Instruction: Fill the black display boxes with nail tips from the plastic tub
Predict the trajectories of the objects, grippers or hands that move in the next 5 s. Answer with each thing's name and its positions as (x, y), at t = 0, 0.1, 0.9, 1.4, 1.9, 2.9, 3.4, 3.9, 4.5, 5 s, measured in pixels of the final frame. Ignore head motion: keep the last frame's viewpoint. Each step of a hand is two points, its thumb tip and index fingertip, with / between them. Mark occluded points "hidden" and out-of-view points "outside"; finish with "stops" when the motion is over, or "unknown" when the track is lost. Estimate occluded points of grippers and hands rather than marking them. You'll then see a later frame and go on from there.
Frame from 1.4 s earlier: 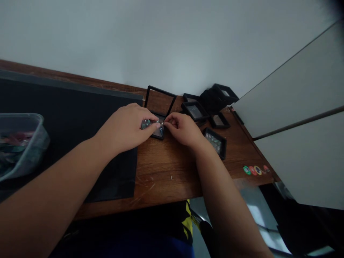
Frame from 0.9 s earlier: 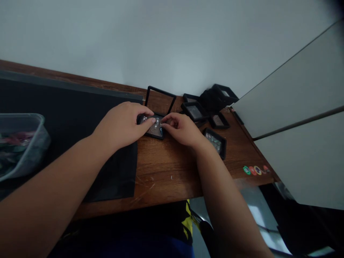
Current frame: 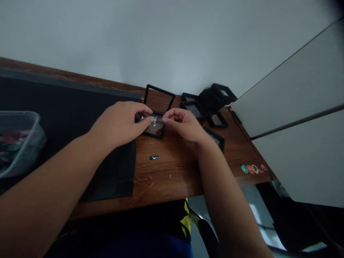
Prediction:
small pinkish nail tip: (162, 119) (164, 114) (165, 111) (161, 112) (160, 115) hidden hidden hidden hidden hidden
left hand: (153, 119)/(152, 116) (156, 120)/(156, 115) (164, 114)/(164, 115) (162, 115)/(160, 117) (161, 113)/(158, 115) (145, 112)/(140, 107) (143, 115)/(135, 105) (144, 114)/(138, 106) (146, 113)/(141, 104) (147, 113)/(143, 104)
right hand: (161, 120)/(164, 120) (165, 114)/(167, 115) (167, 112)/(168, 116) (159, 109)/(159, 112) (155, 117)/(154, 109) (159, 125)/(162, 121) (155, 162)/(154, 152) (154, 159)/(151, 158) (149, 155)/(146, 155) (152, 157)/(149, 155)

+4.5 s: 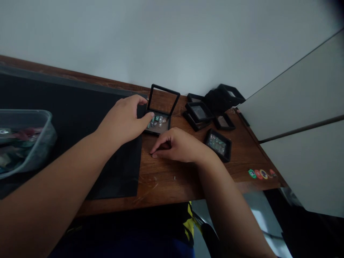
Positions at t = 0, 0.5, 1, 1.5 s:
right hand: (154, 156)/(150, 156) (157, 158)/(153, 156) (159, 158)/(159, 157) (157, 149)/(156, 147)

